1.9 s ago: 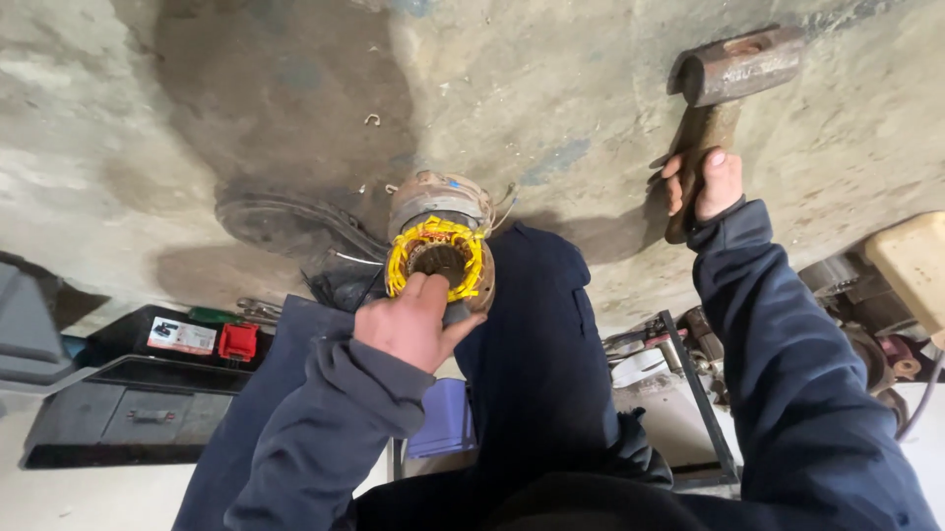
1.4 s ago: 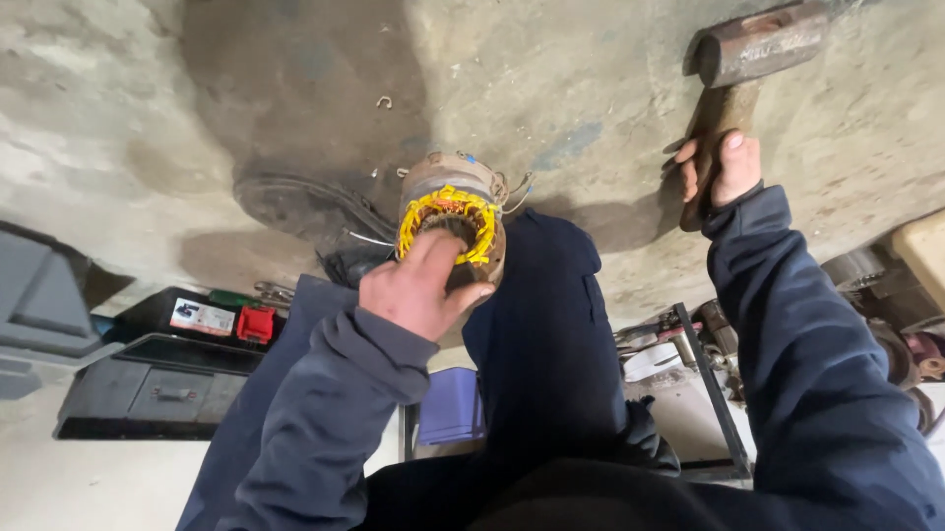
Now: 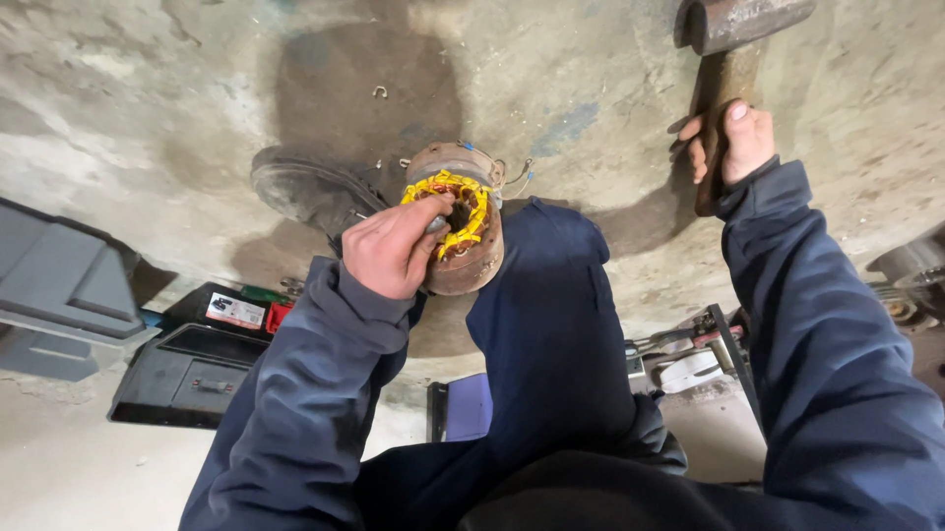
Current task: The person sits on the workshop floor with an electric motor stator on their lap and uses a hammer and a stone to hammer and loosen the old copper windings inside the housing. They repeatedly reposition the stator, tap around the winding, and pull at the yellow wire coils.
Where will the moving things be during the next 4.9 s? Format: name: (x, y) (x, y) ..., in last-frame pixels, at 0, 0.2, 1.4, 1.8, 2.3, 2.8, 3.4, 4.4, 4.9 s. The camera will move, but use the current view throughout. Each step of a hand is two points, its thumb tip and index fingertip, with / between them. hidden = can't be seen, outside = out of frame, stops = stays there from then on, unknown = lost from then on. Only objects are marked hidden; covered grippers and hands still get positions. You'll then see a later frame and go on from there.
wooden-handled club hammer: (734, 71) (735, 70) (739, 65) (731, 65) (703, 110) (511, 227) (558, 168) (735, 112) (572, 206)
motor stator with yellow-tied windings: (450, 229) (450, 229) (450, 229) (450, 222) (453, 227) (448, 223) (452, 213) (467, 218) (448, 222)
steel chisel: (437, 224) (443, 225) (442, 219) (456, 227) (455, 225) (446, 209) (460, 191) (478, 194) (458, 200)
left hand: (436, 230)/(442, 201) (448, 231)/(450, 204) (455, 221)/(459, 193) (468, 225)/(465, 201) (474, 216)/(458, 213) (466, 203)/(431, 163) (470, 192)/(447, 163) (486, 192)/(475, 192) (469, 200)/(456, 196)
right hand: (747, 105)/(691, 134) (749, 108)/(690, 134) (755, 105)/(694, 138) (748, 102)/(689, 131) (670, 173)/(671, 184) (546, 284)/(565, 251) (571, 269)/(591, 232) (669, 219)/(681, 259) (575, 254)/(587, 234)

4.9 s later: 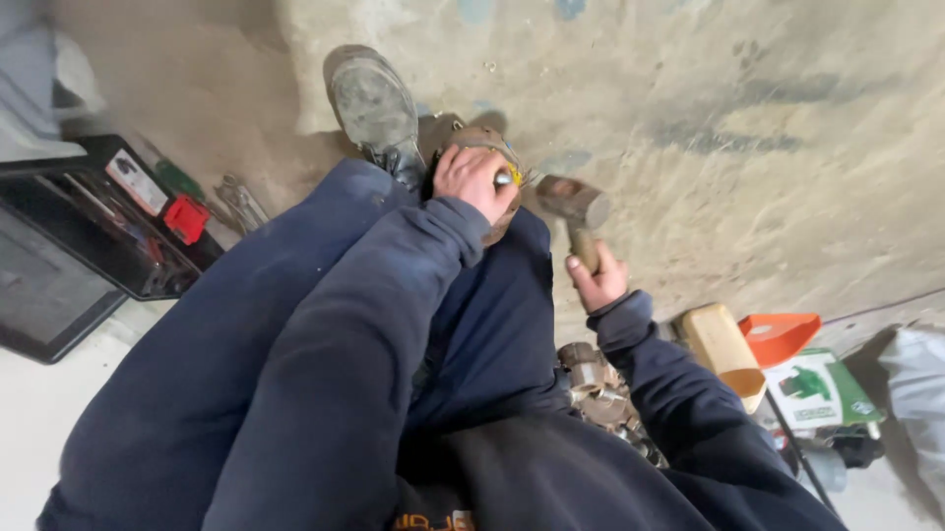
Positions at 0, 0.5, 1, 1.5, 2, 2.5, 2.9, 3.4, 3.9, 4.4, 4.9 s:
wooden-handled club hammer: (577, 223) (653, 194) (621, 201) (625, 202) (623, 196) (595, 223) (551, 222) (630, 188) (624, 206) stops
motor stator with yellow-tied windings: (487, 192) (471, 213) (471, 213) (471, 213) (480, 204) (476, 199) (475, 200) (481, 207) stops
steel chisel: (502, 178) (433, 70) (460, 132) (484, 179) (497, 185) (484, 183) (491, 182) (522, 141) (451, 209) (486, 220) (463, 207)
left hand: (512, 182)/(502, 174) (459, 73)/(452, 83) (484, 153)/(464, 141) (502, 195)/(506, 188) (511, 193)/(507, 184) (496, 195)/(499, 179) (496, 193)/(506, 170) (543, 161)/(539, 155) (458, 241)/(459, 211) (495, 241)/(467, 223) (477, 234)/(462, 209)
right hand: (568, 258)/(577, 248) (639, 226)/(622, 232) (606, 226)/(609, 231) (609, 225)/(606, 226) (613, 231)/(611, 233) (586, 251)/(582, 248) (556, 253)/(570, 232) (622, 226)/(615, 238) (616, 240)/(605, 250) (607, 234)/(600, 245) (608, 232)/(600, 243)

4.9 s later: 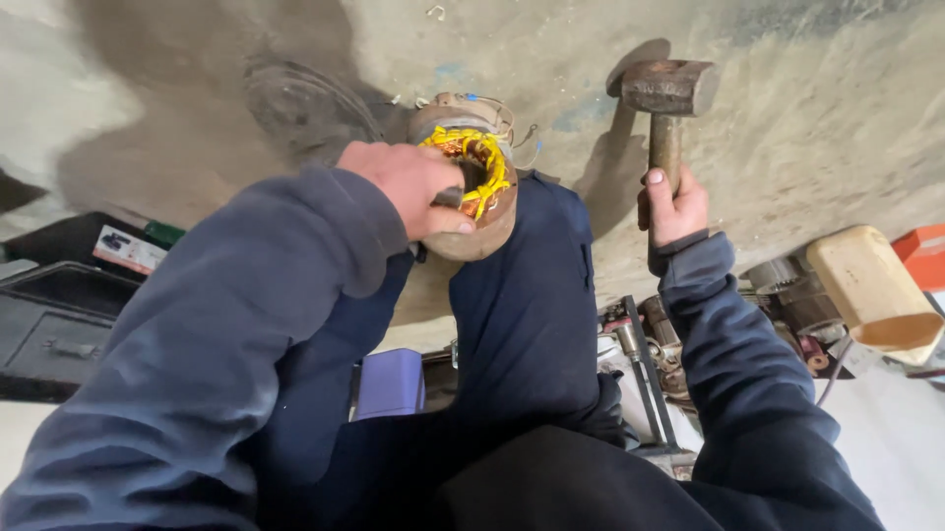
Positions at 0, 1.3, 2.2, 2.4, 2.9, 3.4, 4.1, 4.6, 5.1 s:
wooden-handled club hammer: (666, 125) (666, 113) (647, 121) (622, 176) (543, 177) (541, 174) (602, 129) (595, 119) (577, 90)
motor stator with yellow-tied windings: (465, 192) (465, 192) (474, 175) (472, 169) (466, 143) (473, 134) (487, 124) (488, 127) (485, 133)
steel chisel: (447, 196) (448, 163) (476, 158) (468, 156) (478, 147) (491, 139) (497, 119) (500, 115) (494, 122)
left hand: (470, 228)/(450, 196) (464, 172)/(467, 141) (498, 153)/(488, 142) (485, 144)/(473, 137) (495, 133)/(474, 112) (495, 129)/(478, 104) (501, 124)/(482, 99) (504, 118)/(478, 82) (497, 117)/(481, 86)
right hand: (656, 169)/(648, 183) (653, 155)/(644, 173) (633, 173)/(635, 186) (614, 224)/(628, 222) (582, 222)/(599, 196) (593, 216)/(606, 181) (644, 177)/(654, 156) (639, 172)/(648, 165) (601, 165)/(603, 161)

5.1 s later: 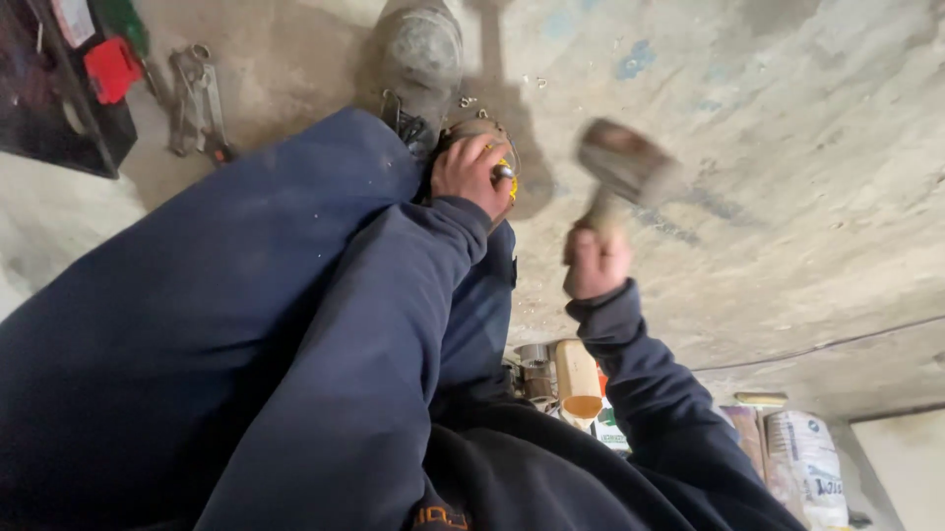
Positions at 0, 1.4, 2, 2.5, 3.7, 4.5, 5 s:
wooden-handled club hammer: (613, 184) (607, 194) (607, 194) (607, 194) (621, 195) (553, 197) (621, 199)
motor stator with yellow-tied windings: (486, 176) (481, 198) (490, 194) (484, 195) (487, 184) stops
steel chisel: (502, 173) (462, 163) (472, 175) (467, 174) (486, 166) (487, 172) (494, 174)
left hand: (505, 171)/(508, 147) (477, 166)/(479, 153) (492, 169)/(499, 149) (486, 168)/(493, 149) (490, 171)/(496, 141) (496, 195)/(500, 134) (492, 185)/(499, 139)
right hand: (586, 231)/(577, 231) (434, 245)/(506, 197) (437, 240)/(513, 198) (430, 234)/(507, 197) (591, 230)/(626, 210) (559, 247)/(578, 200) (602, 249)/(622, 221)

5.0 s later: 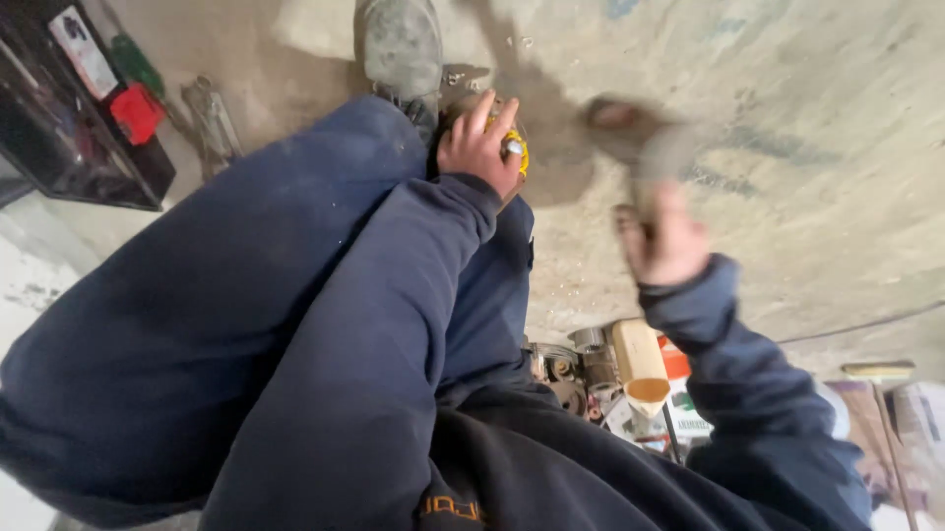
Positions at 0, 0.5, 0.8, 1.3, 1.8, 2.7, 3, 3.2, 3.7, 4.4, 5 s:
wooden-handled club hammer: (644, 159) (721, 198) (580, 170) (625, 172) (636, 185) (626, 178) stops
motor stator with yellow-tied windings: (498, 155) (493, 154) (496, 160) (514, 159) (514, 159) (517, 167) (514, 168) (515, 163) stops
steel chisel: (512, 149) (510, 146) (505, 154) (526, 154) (517, 70) (478, 145) (489, 168) (488, 175) (474, 24) (512, 144) (516, 151)
left hand: (513, 161)/(515, 110) (512, 154)/(512, 100) (509, 152)/(508, 95) (536, 148)/(535, 132) (530, 93)/(524, 71) (486, 184)/(488, 153) (508, 195)/(489, 168) (497, 196)/(470, 168) (485, 60)/(491, 43) (512, 153)/(529, 141) (518, 157)/(526, 145)
right hand: (633, 218)/(651, 184) (649, 237)/(676, 215) (581, 219)/(607, 176) (600, 214)/(644, 181) (598, 216)/(636, 199) (459, 198)/(552, 176) (469, 200)/(554, 169) (476, 204)/(549, 160) (463, 211)/(546, 175) (459, 216)/(535, 168) (462, 213)/(535, 162)

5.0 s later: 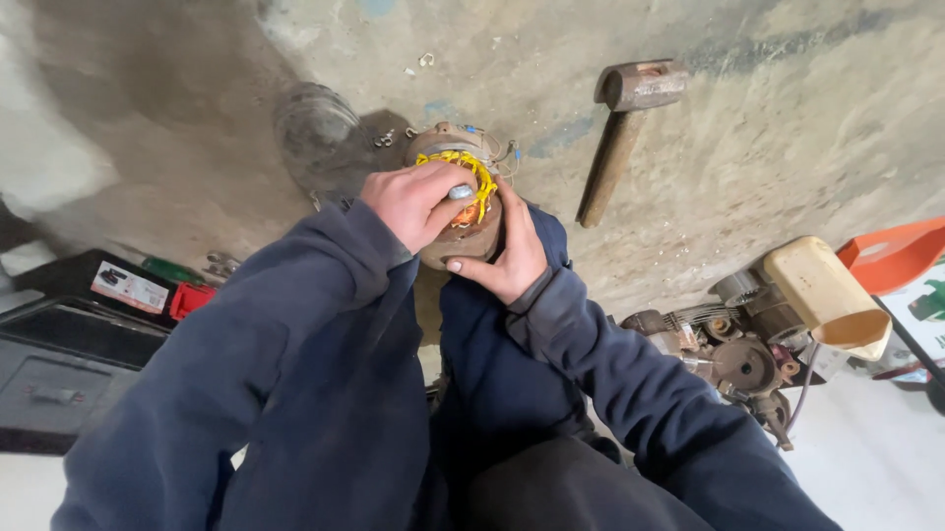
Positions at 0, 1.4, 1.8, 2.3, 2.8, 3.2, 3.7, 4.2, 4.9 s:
wooden-handled club hammer: (622, 125) (622, 125) (625, 109) (616, 164) (740, 123) (638, 99) (679, 113) (675, 150) (771, 105)
motor stator with yellow-tied windings: (455, 207) (477, 207) (473, 201) (474, 209) (474, 191) (473, 173) (474, 169) (480, 188) (471, 193)
steel chisel: (461, 193) (452, 164) (453, 161) (469, 173) (481, 153) (488, 143) (498, 133) (501, 153) (492, 162)
left hand: (465, 198)/(468, 181) (463, 147)/(453, 138) (463, 147)/(452, 143) (477, 154)/(459, 143) (490, 149)/(475, 146) (497, 155)/(485, 146) (506, 146)/(495, 139) (507, 157)/(497, 149) (497, 162)/(491, 159)
right hand: (452, 266)/(503, 176) (476, 162)/(488, 140) (603, 125)/(642, 114) (620, 247)/(645, 200) (669, 239)/(690, 195) (645, 216)/(652, 180) (672, 205)/(678, 174) (686, 233)/(693, 193) (681, 202)/(700, 170)

